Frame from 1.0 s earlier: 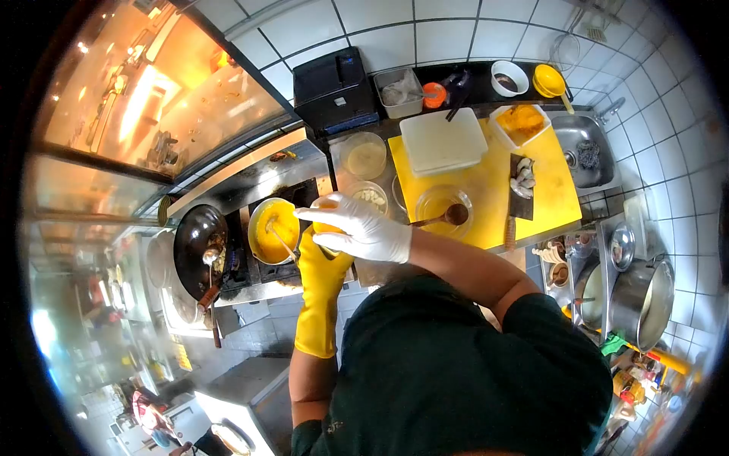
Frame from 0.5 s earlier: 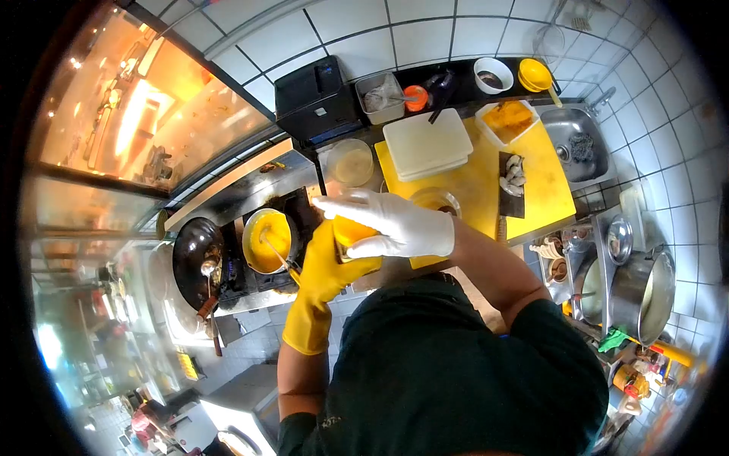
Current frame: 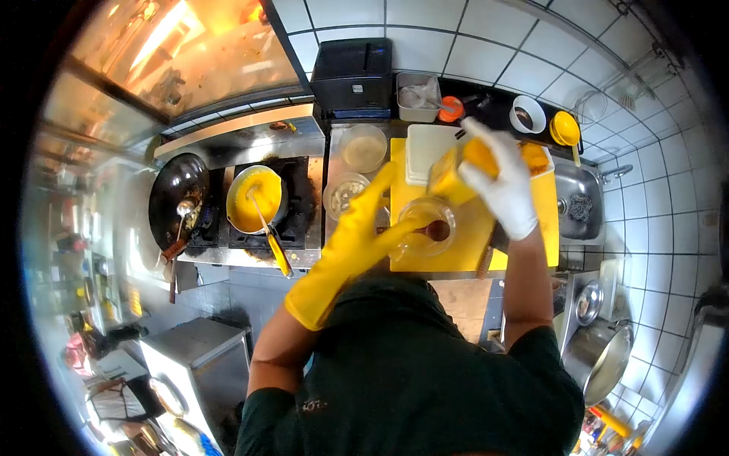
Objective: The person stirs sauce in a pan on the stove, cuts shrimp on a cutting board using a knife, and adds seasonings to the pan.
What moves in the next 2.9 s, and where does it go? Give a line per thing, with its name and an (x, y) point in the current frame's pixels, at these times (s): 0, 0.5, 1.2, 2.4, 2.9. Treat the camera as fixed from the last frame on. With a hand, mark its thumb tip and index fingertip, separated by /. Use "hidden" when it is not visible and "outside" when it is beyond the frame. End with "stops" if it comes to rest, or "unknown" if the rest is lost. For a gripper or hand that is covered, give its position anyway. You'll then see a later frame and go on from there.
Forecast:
clear container of yellow seasoning: (461, 170) (456, 85) (432, 86) (403, 99) (403, 99)
metal spoon with yellow handle: (267, 228) (267, 228) (267, 228) (243, 245) (233, 241)
left hand: (407, 226)/(393, 175) (290, 292)/(270, 277) (281, 301)/(263, 286) (255, 264)/(254, 260) (251, 262)/(250, 258)
right hand: (461, 167)/(470, 124) (468, 82)/(467, 55) (454, 84)/(457, 56) (519, 311)/(536, 306) (495, 333)/(499, 334)

